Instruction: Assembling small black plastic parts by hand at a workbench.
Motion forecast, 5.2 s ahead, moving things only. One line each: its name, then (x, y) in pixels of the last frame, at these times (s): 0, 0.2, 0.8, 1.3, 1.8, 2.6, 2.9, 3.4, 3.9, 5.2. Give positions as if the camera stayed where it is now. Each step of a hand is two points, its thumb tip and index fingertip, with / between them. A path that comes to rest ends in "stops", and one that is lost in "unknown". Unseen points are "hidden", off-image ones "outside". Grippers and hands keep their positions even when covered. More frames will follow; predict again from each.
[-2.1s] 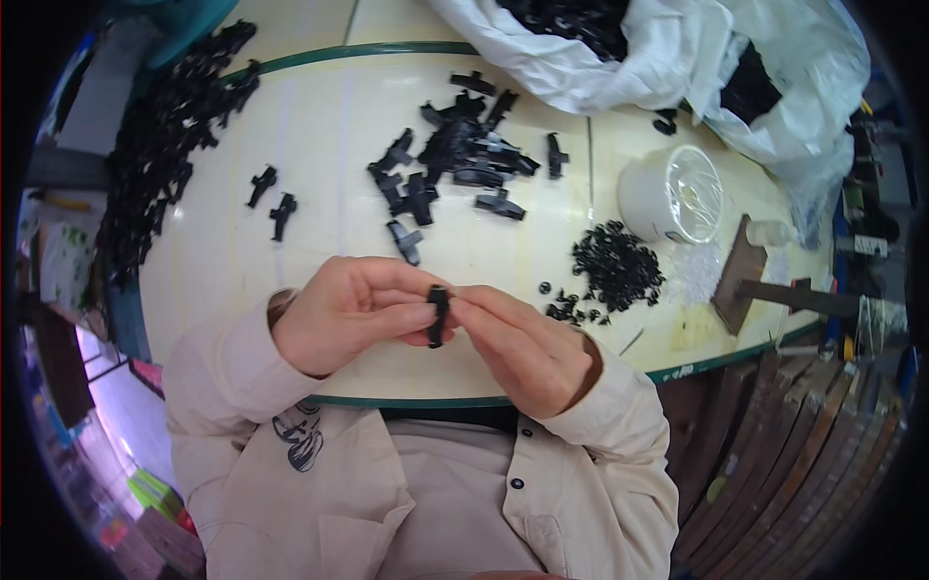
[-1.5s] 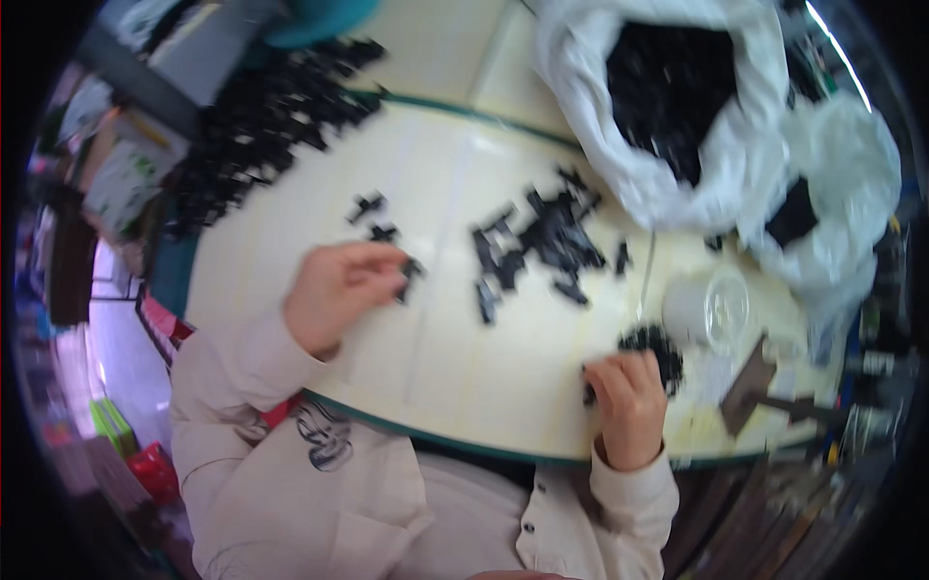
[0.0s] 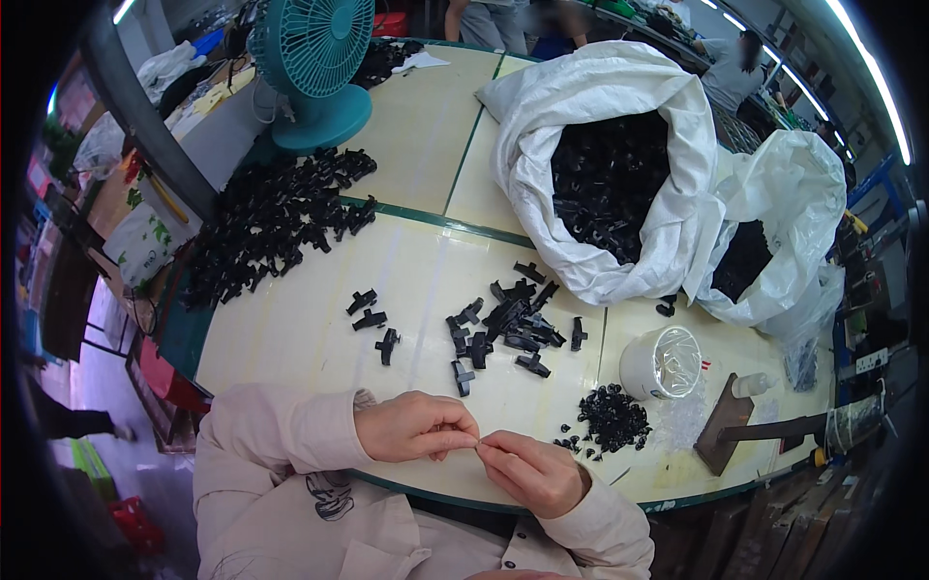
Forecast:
black plastic clip: (388, 345) (388, 345) (388, 345) (388, 345) (388, 345) (388, 345) (388, 345) (388, 345) (388, 345) (372, 333)
black plastic clip: (462, 377) (462, 377) (462, 377) (450, 379) (475, 401) (493, 408) (496, 412) (497, 412) (496, 413) (413, 353)
small black plastic pin: (478, 442) (483, 438) (535, 428) (687, 392) (679, 376) (576, 423) (533, 423) (517, 410) (513, 409) hidden
left hand: (469, 444)/(470, 442) (472, 440)/(473, 440) (455, 377)/(448, 359) (449, 389)/(443, 363) (467, 400)/(479, 392) (485, 409)/(503, 403) (484, 415)/(504, 409) (488, 417)/(507, 404) (487, 418)/(506, 403) (421, 387)/(432, 369)
right hand: (491, 463)/(486, 449) (490, 458)/(488, 444) (544, 441)/(547, 432) (686, 404)/(695, 396) (681, 387)/(687, 383) (586, 433)/(595, 417) (533, 436)/(541, 418) (524, 426)/(530, 407) (518, 428)/(523, 408) (563, 442)/(559, 424)

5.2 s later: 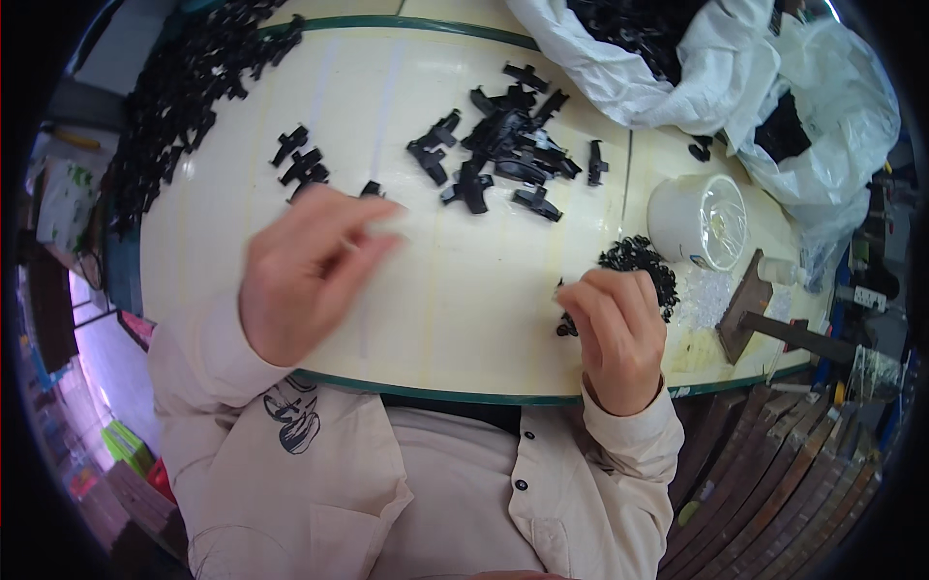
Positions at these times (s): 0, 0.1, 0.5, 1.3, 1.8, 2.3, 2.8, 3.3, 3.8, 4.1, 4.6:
black plastic clip: (470, 188) (470, 188) (470, 188) (471, 180) (479, 266) (507, 270) (498, 288) (493, 274) (493, 281) (492, 280) (486, 285)
small black plastic pin: hidden (529, 327) (500, 325) (692, 267) (721, 244) (744, 255) (534, 297) (528, 276) (521, 274) (515, 274) hidden
left hand: (382, 248)/(394, 218) (461, 305)/(485, 285) (496, 313)/(504, 320) (476, 199)/(464, 153) (456, 275)/(447, 257) (482, 266)/(489, 267) (489, 287)/(515, 278) (484, 276)/(511, 262) (484, 279)/(510, 264) (482, 278)/(507, 265) (472, 290)/(492, 276)
right hand: (579, 312)/(577, 290) (560, 342)/(547, 314) (524, 345)/(510, 316) (684, 283)/(701, 274) (720, 260)/(731, 255) (729, 276)/(741, 268) (536, 319)/(546, 295) (537, 299)/(543, 282) (527, 299)/(537, 283) (522, 302)/(531, 277) (512, 310)/(515, 276)

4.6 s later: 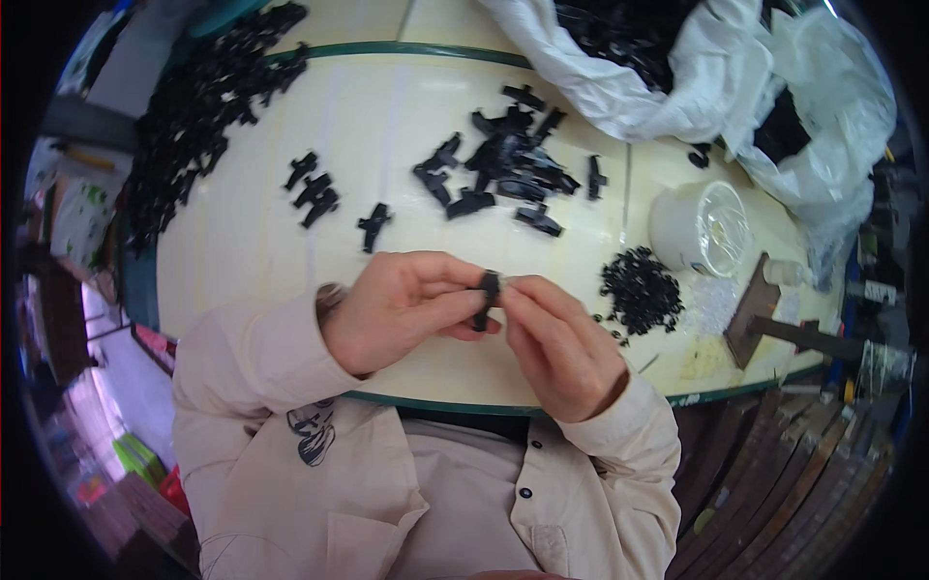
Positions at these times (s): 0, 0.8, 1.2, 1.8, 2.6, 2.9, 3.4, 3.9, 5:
black plastic clip: (486, 299) (323, 177) stops
black plastic clip: (443, 154) (443, 154) (443, 154) (443, 154) (429, 154) (426, 140) (469, 298) (491, 297) (493, 309)
small black plastic pin: hidden (595, 301) (507, 323) (499, 322) (728, 259) (716, 241) (596, 315) (536, 309) (513, 302)
left hand: (474, 304)/(495, 290) (425, 281)/(442, 278) (495, 329)/(504, 340) (487, 331)/(491, 331) (431, 143)/(400, 132) (432, 136)/(406, 134) (471, 282)/(489, 282) (480, 290)/(506, 285) (481, 303)/(503, 293)
right hand: (514, 322)/(514, 290) (597, 321)/(597, 301) (522, 345)/(514, 328) (509, 344)/(507, 324) (723, 277)/(735, 268) (719, 260)/(727, 250) (605, 329)/(610, 314) (532, 328)/(544, 306) (520, 327)/(524, 304)

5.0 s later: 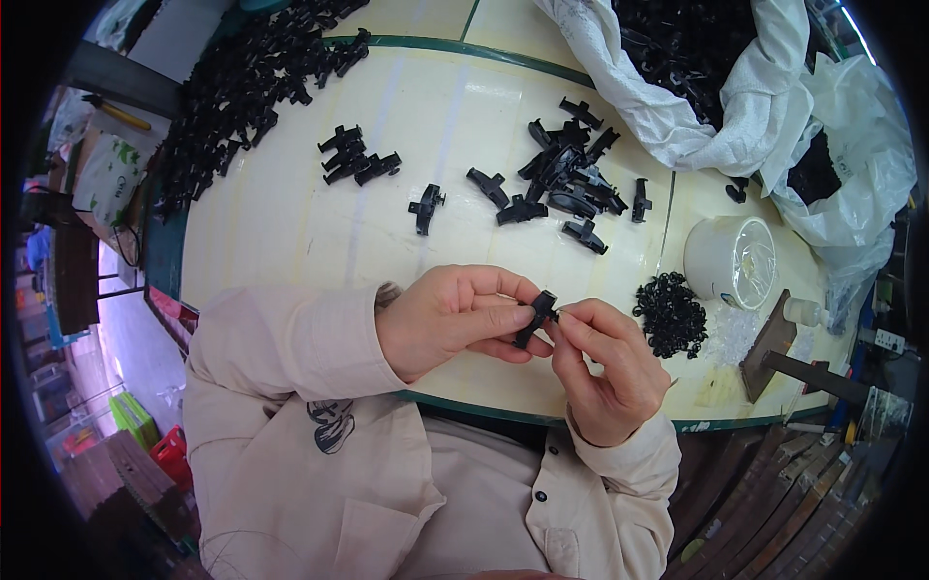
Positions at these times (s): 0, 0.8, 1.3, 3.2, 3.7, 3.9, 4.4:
black plastic clip: (534, 319) (505, 297) (410, 175) hidden hidden hidden hidden
black plastic clip: (489, 187) (489, 187) (489, 187) (463, 266) (499, 355) (496, 346) (489, 341)
small black plastic pin: hidden hidden hidden (606, 332) (594, 336) (555, 331) (542, 332)
left hand: (522, 312)/(543, 305) (489, 282)/(497, 284) (410, 232)/(407, 200) (470, 263)/(468, 240) (535, 352)/(556, 338) (532, 340)/(550, 329) (530, 331)/(531, 344)
right hand: (557, 340)/(566, 318) (580, 331)/(589, 302) (636, 332)/(638, 318) (601, 348)/(615, 331) (584, 347)/(599, 336) (552, 345)/(570, 326) (533, 348)/(551, 330)

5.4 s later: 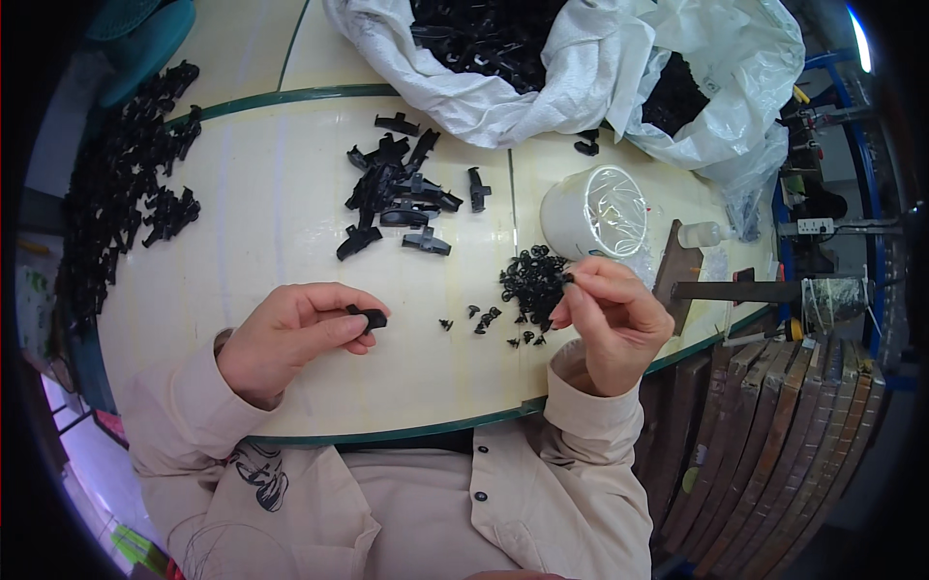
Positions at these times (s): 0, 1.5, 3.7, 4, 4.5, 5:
black plastic clip: (366, 319) (382, 345) (234, 232) stops
black plastic clip: (357, 241) (357, 241) (357, 241) (357, 241) (362, 242) (376, 322)
small black plastic pin: (568, 277) (415, 334) hidden hidden hidden hidden
small black plastic pin: hidden hidden (407, 352) (409, 349) (617, 233) (612, 224)
left hand: (361, 320)/(382, 316) (384, 343)/(412, 319) (398, 353)/(406, 364) (400, 346)/(410, 356) (352, 257)/(332, 230) (372, 317)/(390, 312)
right hand: (568, 297)/(576, 278) (436, 346)/(427, 333) (426, 363)/(416, 348) (430, 362)/(418, 345) (621, 253)/(629, 241) (616, 240)/(622, 230)

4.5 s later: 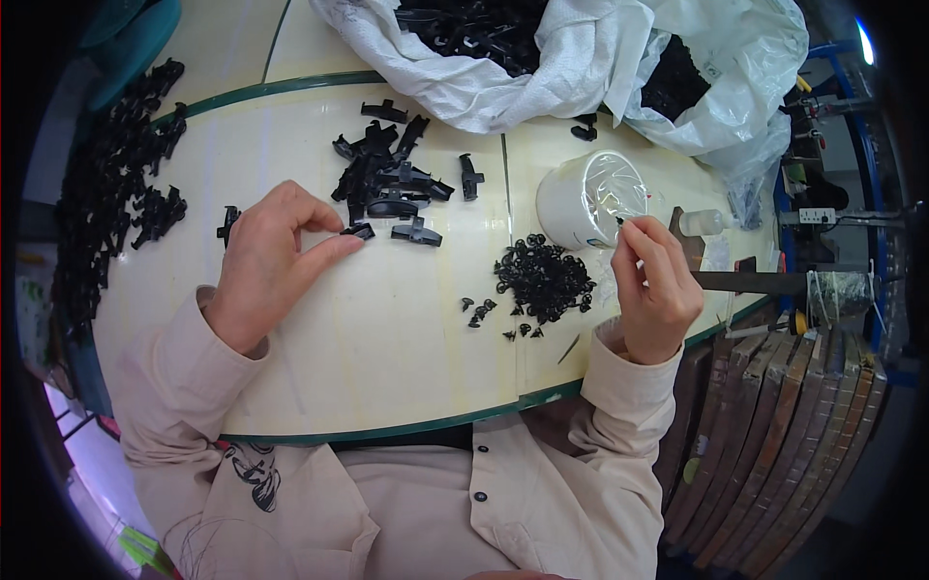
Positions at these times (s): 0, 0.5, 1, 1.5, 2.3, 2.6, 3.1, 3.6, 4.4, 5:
black plastic clip: (356, 232) (369, 315) (379, 319) (378, 324) (365, 333) (362, 306) (238, 261) (210, 240) stops
small black plastic pin: (620, 220) (614, 211) (449, 304) (418, 306) (408, 308) hidden hidden hidden hidden hidden
small black plastic pin: hidden hidden hidden hidden hidden hidden (487, 231) (487, 231) (462, 268) (442, 298)
left hand: (345, 248)/(325, 221) (367, 310)/(385, 304) (379, 308)/(400, 307) (385, 312)/(406, 310) (386, 321)/(399, 315) (384, 302)/(398, 297) (270, 237)/(269, 226) (242, 215)/(240, 207) (452, 169)/(452, 155) (420, 310)/(429, 298)
right hand: (625, 241)/(633, 229) (619, 227)/(625, 217) (461, 319)/(465, 299) (438, 321)/(427, 306) (427, 333)/(415, 310) (430, 313)/(417, 288) (447, 293)/(450, 273) (438, 285)/(442, 272) (494, 218)/(503, 217) (457, 308)/(459, 288)

